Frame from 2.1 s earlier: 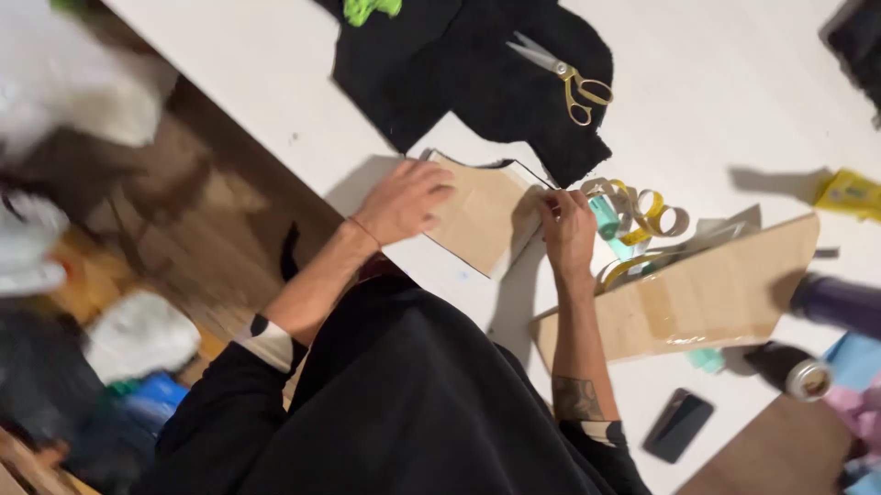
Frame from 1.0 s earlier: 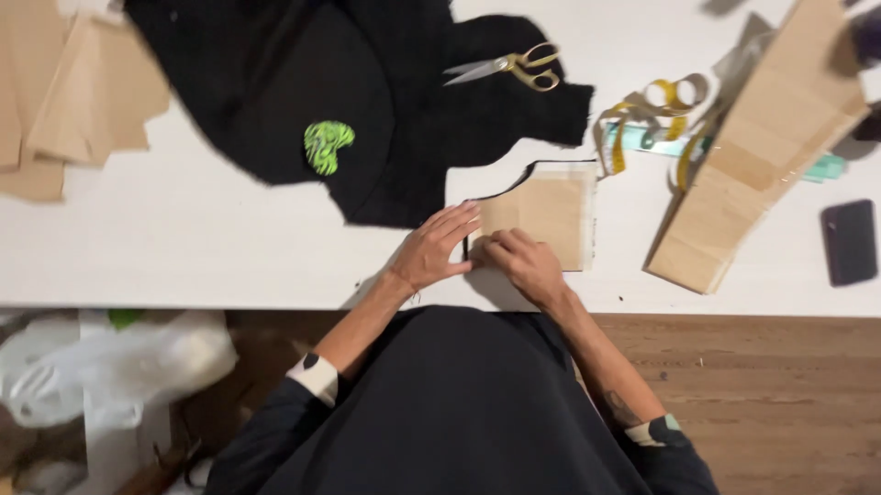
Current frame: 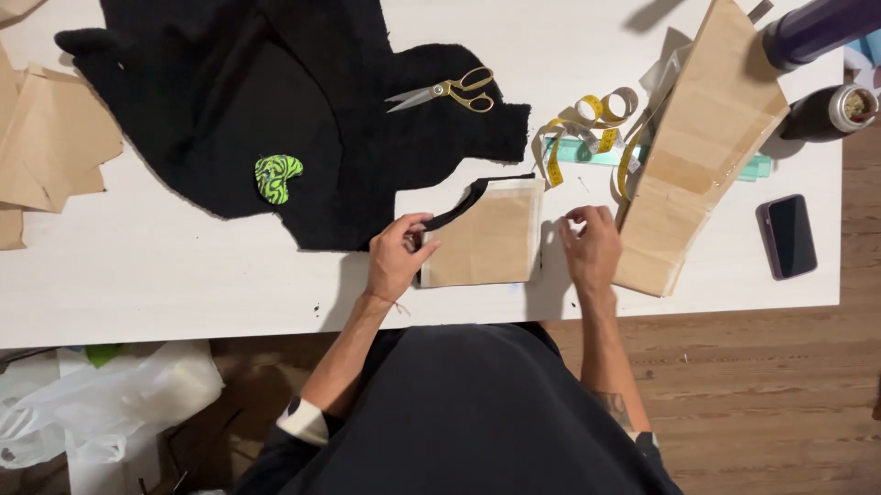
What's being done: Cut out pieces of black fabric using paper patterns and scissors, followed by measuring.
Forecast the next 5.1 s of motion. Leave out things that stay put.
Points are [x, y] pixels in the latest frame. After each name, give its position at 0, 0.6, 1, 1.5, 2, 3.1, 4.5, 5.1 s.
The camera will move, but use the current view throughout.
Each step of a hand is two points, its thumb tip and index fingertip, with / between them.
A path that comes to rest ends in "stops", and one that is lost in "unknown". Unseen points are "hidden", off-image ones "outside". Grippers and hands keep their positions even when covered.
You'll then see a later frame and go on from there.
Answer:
small brown paper pattern with white taped edges: [485, 238] [486, 262] [451, 310] [293, 306] [280, 223] outside stops
small cut piece of black fabric: [465, 201] [465, 201] [465, 201] [386, 268] [365, 248] [468, 232] outside outside
left hand: [439, 244]/[429, 216] [450, 272]/[437, 226] [434, 283]/[443, 287] [222, 260]/[263, 271] [228, 222]/[219, 204] outside [220, 146]/[183, 132] [290, 150]/[271, 132]
right hand: [563, 222]/[571, 218] [532, 250]/[548, 195] [528, 245]/[520, 235] [431, 245]/[412, 206] [435, 242]/[416, 192] [502, 226]/[504, 211] outside [546, 146]/[547, 141]

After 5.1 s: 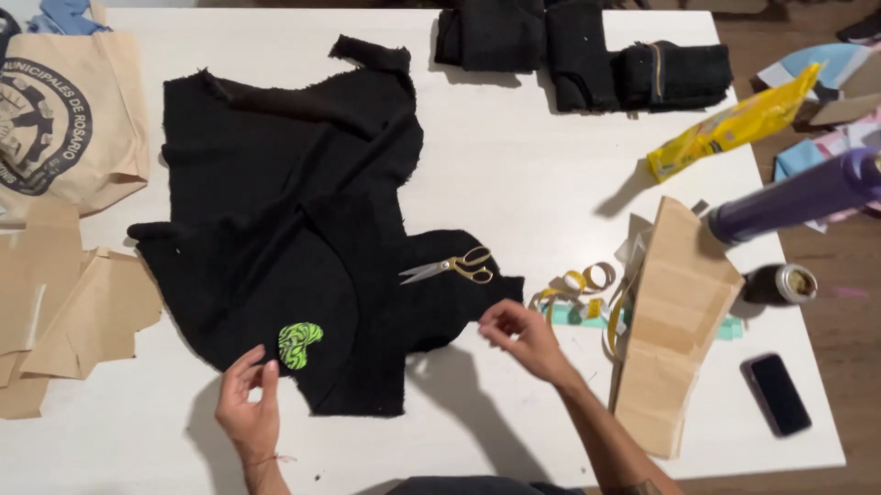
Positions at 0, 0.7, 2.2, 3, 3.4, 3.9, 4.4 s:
left hand: [272, 362]/[258, 349] [215, 373]/[185, 344] [210, 375]/[183, 347] stops
right hand: [483, 331]/[485, 327] [497, 391]/[546, 363] [497, 385]/[540, 360] stops

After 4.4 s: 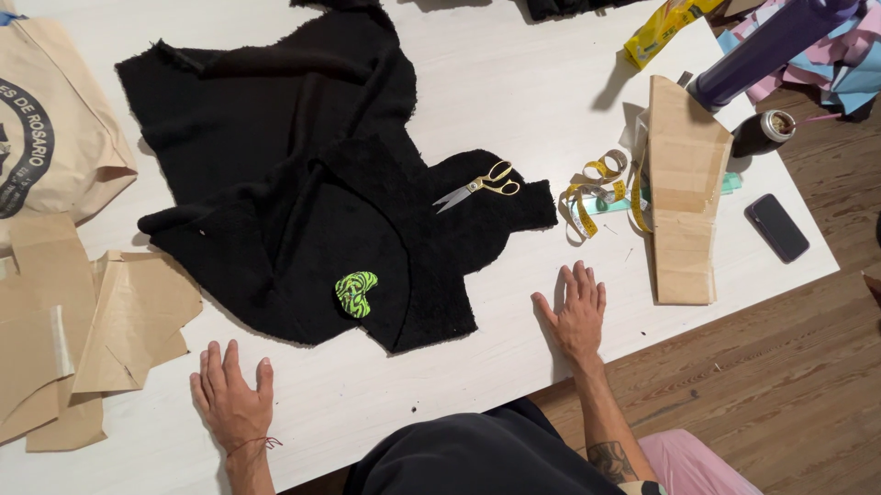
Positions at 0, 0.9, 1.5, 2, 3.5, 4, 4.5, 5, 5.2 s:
large black fabric sheet: [301, 170] [301, 170] [366, 166] [382, 178] [345, 221] [304, 221] [319, 215] [312, 220] [307, 232]
gold-handled scissors: [478, 184] [498, 177] [557, 162] [618, 239] [518, 226] [436, 200] [484, 180] [482, 197] [474, 198]
left hand: [265, 363]/[231, 343] [404, 289]/[385, 269] [482, 233]/[470, 224] [449, 251]/[436, 254] [385, 251]/[382, 252] [321, 331]/[308, 329] [302, 313]/[295, 296] [305, 352]/[302, 341] [306, 423]/[311, 409]
right hand: [535, 299]/[565, 268] [534, 176]/[518, 163] [555, 189]/[557, 162] [608, 257]/[612, 251] [517, 240]/[517, 237] [431, 221]/[442, 211] [474, 208]/[493, 200] [483, 219]/[487, 195] [478, 219]/[479, 198]

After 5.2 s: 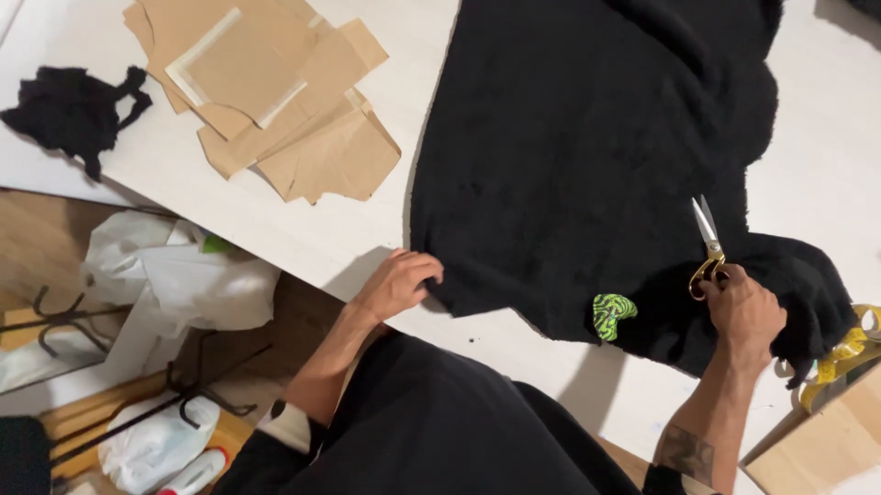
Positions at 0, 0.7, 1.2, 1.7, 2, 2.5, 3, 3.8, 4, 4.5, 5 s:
large black fabric sheet: [599, 172] [609, 165] [615, 173] [609, 193] [608, 194] [599, 238] [594, 254] [582, 271] [579, 277] [586, 258] [588, 261]
gold-handled scissors: [714, 253] [746, 285] stops
left hand: [424, 285]/[437, 281] [416, 285]/[431, 289] [429, 217]/[435, 215] [514, 63]/[526, 62] [497, 83]/[510, 85] [455, 259]/[467, 255] [436, 311]/[441, 311] [411, 346]/[416, 344] [426, 266]/[429, 264] [486, 133]/[479, 113] [499, 204]/[503, 157]
right hand: [702, 281]/[727, 267] [590, 103]/[591, 89] outside [588, 135]/[588, 107] [664, 138]/[665, 129] [657, 297]/[636, 280] [645, 354]/[633, 331] [601, 386]/[607, 369] [539, 366]/[550, 351] [428, 338]/[458, 285] [490, 278]/[517, 244]

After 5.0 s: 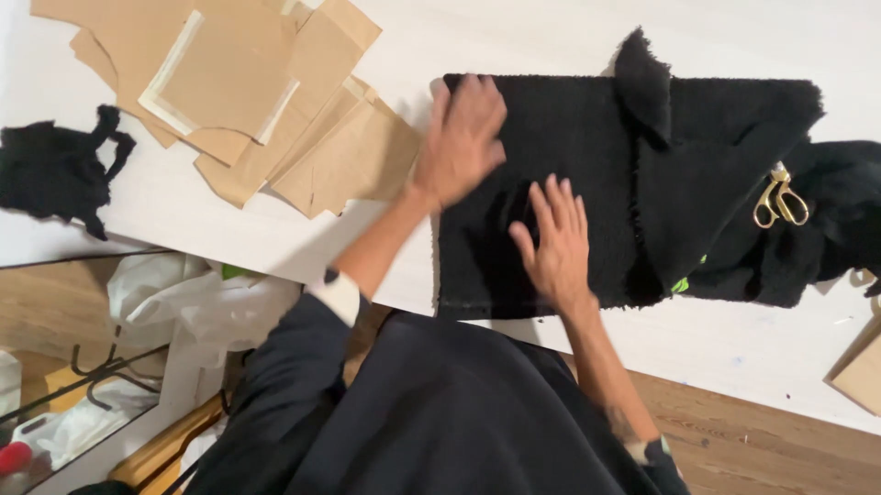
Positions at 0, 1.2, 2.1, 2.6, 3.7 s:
large black fabric sheet: [613, 193] [634, 179] [649, 177] stops
left hand: [505, 148]/[499, 96] [527, 286]/[522, 228] [536, 129]/[530, 64] [554, 207]/[545, 138] [570, 323]/[609, 287]
right hand: [510, 231]/[532, 189] [461, 79]/[466, 39] [529, 112]/[558, 63] [529, 99]/[556, 49] [557, 109]/[590, 60]

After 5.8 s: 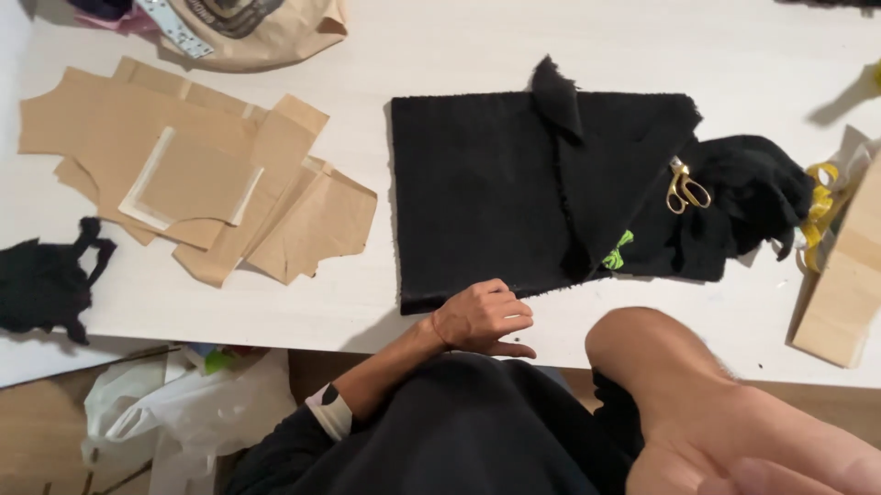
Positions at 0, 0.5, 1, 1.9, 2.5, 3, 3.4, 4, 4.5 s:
long tapered brown paper pattern: [845, 275] [845, 275] [845, 275] [807, 244] [797, 247] [802, 255] [799, 264] [781, 286] [718, 276]
left hand: [534, 356]/[523, 324] [530, 366]/[521, 332] [520, 376]/[514, 342] [537, 379]/[534, 348] [542, 373]/[537, 342] [545, 370]/[537, 337] [542, 368]/[536, 336] [549, 387]/[546, 360] [602, 327]/[598, 300]

